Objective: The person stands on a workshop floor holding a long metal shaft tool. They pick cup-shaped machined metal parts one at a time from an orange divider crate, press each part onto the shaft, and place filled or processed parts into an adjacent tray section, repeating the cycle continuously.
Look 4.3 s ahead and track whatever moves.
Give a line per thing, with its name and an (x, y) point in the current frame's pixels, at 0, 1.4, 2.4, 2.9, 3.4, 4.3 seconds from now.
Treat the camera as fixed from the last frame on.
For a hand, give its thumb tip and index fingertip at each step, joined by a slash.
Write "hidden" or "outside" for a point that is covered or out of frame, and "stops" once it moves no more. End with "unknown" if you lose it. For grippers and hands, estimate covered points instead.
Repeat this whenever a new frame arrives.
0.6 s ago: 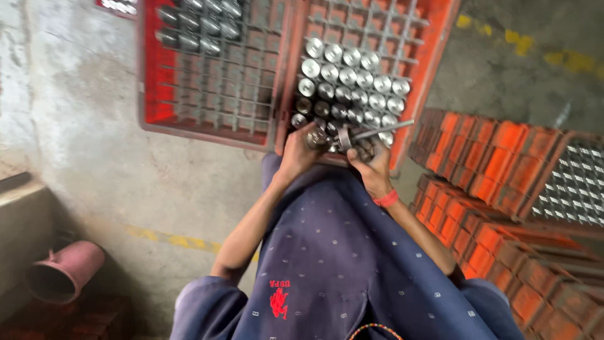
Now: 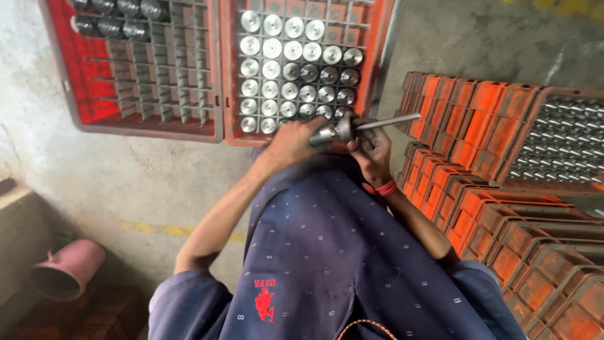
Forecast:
long metal shaft tool: (370, 125) (359, 120) (351, 123) (412, 107) (389, 118) (322, 106)
cup-shaped machined metal part: (322, 136) (336, 29) stops
cup-shaped machined metal part: (136, 30) (126, 35) (313, 137) (354, 33) stops
cup-shaped machined metal part: (109, 27) (109, 27) (109, 27) (109, 27) (110, 22) (262, 119)
left hand: (324, 149)/(322, 121) (154, 35)/(116, 15) (316, 145)/(313, 126) (343, 46)/(370, 27) (159, 26)/(120, 0) (273, 123)/(268, 111)
right hand: (351, 140)/(356, 123) (341, 132)/(348, 116) (332, 144)/(336, 124) (386, 119)/(398, 101) (369, 126)/(376, 113) (306, 125)/(311, 105)

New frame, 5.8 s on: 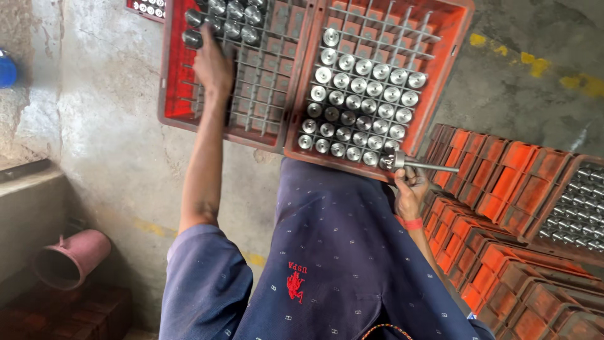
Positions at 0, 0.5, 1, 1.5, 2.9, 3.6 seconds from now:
long metal shaft tool: (416, 164) (397, 157) (366, 140) (386, 163) (406, 165) (368, 144)
cup-shaped machined metal part: (192, 39) (189, 41) (306, 140) (350, 169) (339, 18) (339, 18)
cup-shaped machined metal part: (250, 35) (250, 35) (250, 35) (250, 35) (250, 35) (316, 149)
left hand: (233, 35)/(205, 13) (202, 43)/(184, 23) (313, 143)/(311, 137) (349, 178)/(350, 160) (263, 40)/(245, 14) (321, 155)/(317, 143)
right hand: (397, 170)/(403, 160) (380, 166)/(389, 153) (351, 154)/(355, 139) (364, 177)/(373, 161) (386, 169)/(394, 159) (351, 161)/(356, 144)

